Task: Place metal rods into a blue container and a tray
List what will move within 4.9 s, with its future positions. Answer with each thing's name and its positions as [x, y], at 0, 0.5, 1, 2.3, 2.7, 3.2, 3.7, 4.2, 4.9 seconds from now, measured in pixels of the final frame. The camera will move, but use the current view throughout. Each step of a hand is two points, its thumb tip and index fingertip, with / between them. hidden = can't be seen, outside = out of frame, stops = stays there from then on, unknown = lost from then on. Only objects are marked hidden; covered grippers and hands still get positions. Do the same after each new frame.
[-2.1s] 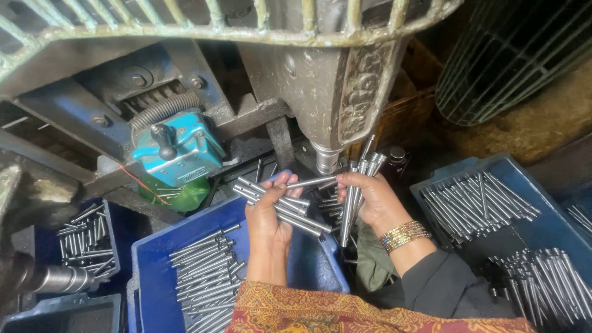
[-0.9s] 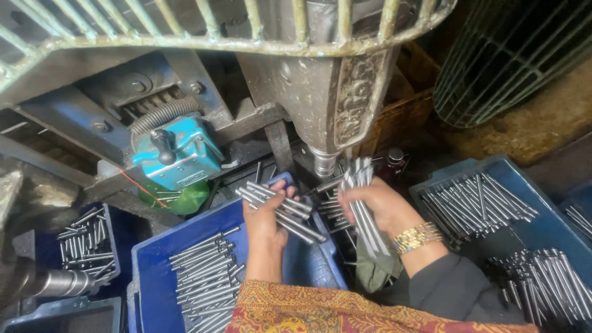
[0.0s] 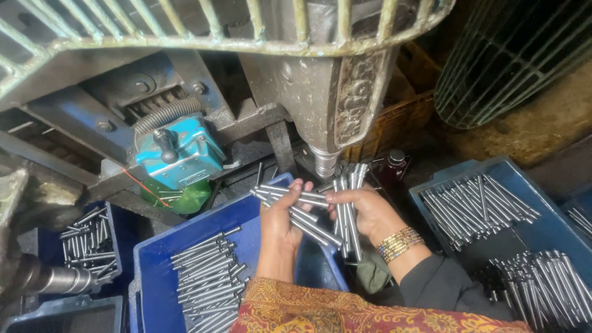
bunch of steel rods: [296, 215] [278, 212] [280, 214] [287, 213] stops
bunch of steel rods: [348, 209] [355, 194] [353, 194] [351, 198] stops
left hand: [299, 190]/[289, 182] [279, 182]/[276, 185] [275, 180]/[275, 190] [290, 180]/[285, 186] [289, 181]/[280, 182] [290, 182]/[278, 179] [289, 183]/[278, 182] stops
right hand: [324, 200]/[332, 194] [337, 180]/[346, 175] [337, 177]/[345, 174] [336, 181]/[344, 177] [337, 182]/[330, 181] [338, 181]/[330, 182] [337, 179]/[336, 182] stops

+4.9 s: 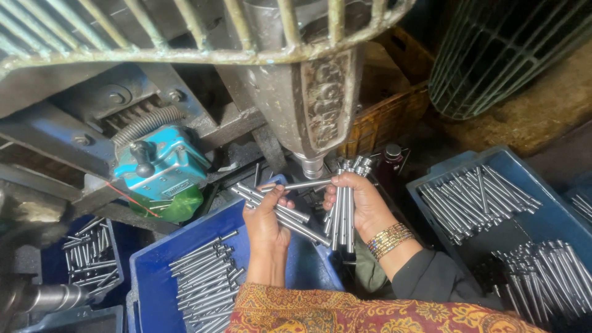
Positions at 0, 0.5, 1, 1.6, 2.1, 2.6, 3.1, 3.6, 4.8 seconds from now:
bunch of steel rods: [280, 213] [281, 213] [286, 229] [284, 211] [274, 214] [274, 216] [274, 220] stops
bunch of steel rods: [345, 203] [348, 201] [342, 194] [333, 209] [340, 196] [340, 197] [340, 195] [340, 196] [345, 197]
left hand: [286, 189]/[276, 188] [287, 188]/[279, 188] [297, 201]/[296, 201] [292, 196]/[279, 183] [277, 183]/[272, 185] [275, 179]/[272, 186] [270, 176]/[269, 193] stops
right hand: [331, 182]/[336, 181] [334, 183]/[338, 180] [336, 167]/[334, 172] [315, 199]/[321, 195] [323, 181]/[330, 178] [327, 173]/[329, 175] [326, 172]/[333, 175] [323, 172]/[330, 176] [328, 174]/[334, 176]

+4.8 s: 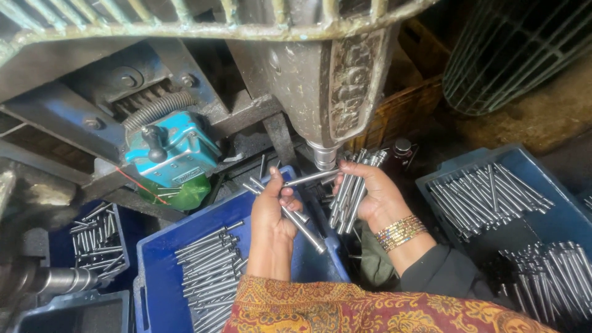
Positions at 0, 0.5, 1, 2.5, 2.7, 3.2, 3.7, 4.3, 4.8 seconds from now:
bunch of steel rods: [284, 212] [296, 215] [285, 199] [281, 200] [282, 199] [297, 206] [290, 199] [286, 197] [309, 193]
left hand: [274, 165]/[280, 182] [313, 183]/[307, 184] [294, 175]/[282, 177] [292, 179]/[281, 179] [292, 176]/[282, 177] [313, 181]/[312, 180] [286, 173]/[280, 173] [297, 178]/[277, 175] [335, 200]/[331, 192]

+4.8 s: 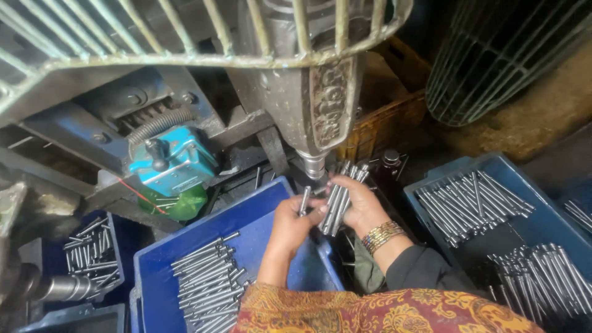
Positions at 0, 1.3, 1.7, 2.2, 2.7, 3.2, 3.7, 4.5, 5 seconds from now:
bunch of steel rods: [303, 203] [294, 220] [295, 218] [299, 228] [294, 204] [297, 187] [298, 185] [320, 197] hidden
bunch of steel rods: [341, 197] [348, 196] [348, 196] [349, 196] [341, 203] [341, 192] [341, 191] [351, 189] [460, 225]
left hand: [328, 210]/[325, 202] [288, 186]/[286, 188] [287, 185]/[286, 186] [293, 196]/[290, 192] [261, 194]/[253, 203] [295, 186]/[281, 182] [295, 184]/[278, 182] [327, 200]/[317, 201] [381, 258]/[378, 234]
right hand: [327, 180]/[331, 179] [331, 176]/[337, 178] [331, 176]/[337, 178] [334, 177]/[340, 180] [328, 194]/[329, 189] [331, 183]/[336, 177] [328, 182]/[335, 174] [333, 178]/[332, 175] [379, 247]/[375, 201]

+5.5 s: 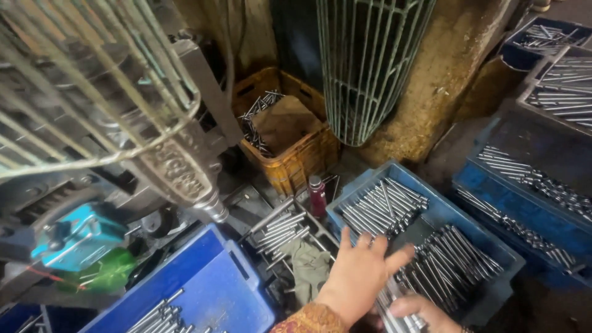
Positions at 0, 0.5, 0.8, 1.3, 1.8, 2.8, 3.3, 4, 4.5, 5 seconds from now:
bunch of steel rods: [396, 305] [389, 216] [388, 211] [382, 213] [379, 205] stops
bundle of shiny metal rods: [153, 324] [153, 324] [153, 324] [153, 324] [153, 324] outside outside [151, 327] [159, 286] [201, 262]
left hand: [376, 303]/[411, 248] [310, 317]/[291, 250] [270, 327]/[248, 278] outside/[198, 311] outside/[163, 326] outside outside [160, 320]/[176, 312] [183, 253]/[172, 255] [214, 239]/[215, 239]
right hand: [400, 300]/[378, 297] [370, 231]/[382, 206] [385, 210]/[398, 212] [399, 214]/[394, 205] [409, 214]/[399, 228] outside/[155, 299] outside/[177, 322] [191, 330]/[185, 315] [217, 234]/[211, 235] [263, 226]/[257, 223]

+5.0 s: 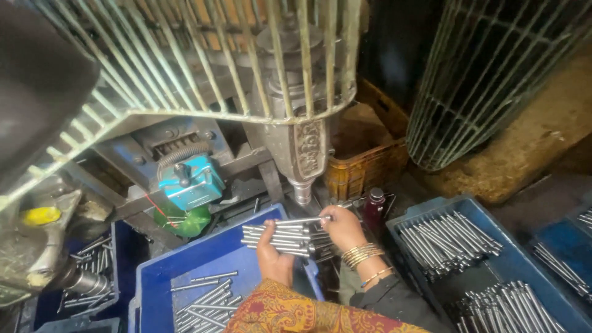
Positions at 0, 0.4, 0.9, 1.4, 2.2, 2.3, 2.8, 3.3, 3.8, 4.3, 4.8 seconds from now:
bundle of shiny metal rods: [278, 239] [275, 237] [274, 236] [278, 237] [286, 236] [280, 235] [281, 234] [284, 235] stops
small bunch of steel rods: [303, 221] [301, 217] [300, 217] [305, 216] [340, 215] [345, 221] [347, 223] [351, 223] [352, 228] [343, 229] [344, 228]
left hand: [277, 220]/[277, 221] [274, 219]/[268, 220] [275, 220]/[268, 220] [277, 220]/[273, 223] [292, 223]/[284, 220] [279, 221]/[274, 220] [280, 219]/[275, 220] [281, 219]/[277, 222] [286, 214]/[280, 220] [292, 216]/[282, 217] [294, 216]/[283, 215]
right hand: [323, 222]/[318, 218] [321, 214]/[322, 215] [324, 211]/[323, 211] [327, 211]/[325, 213] [325, 217]/[326, 216] [333, 208]/[333, 217] [326, 206]/[329, 218] [331, 207]/[332, 216] [340, 203]/[345, 204] [332, 208]/[329, 212] [333, 209]/[330, 214]

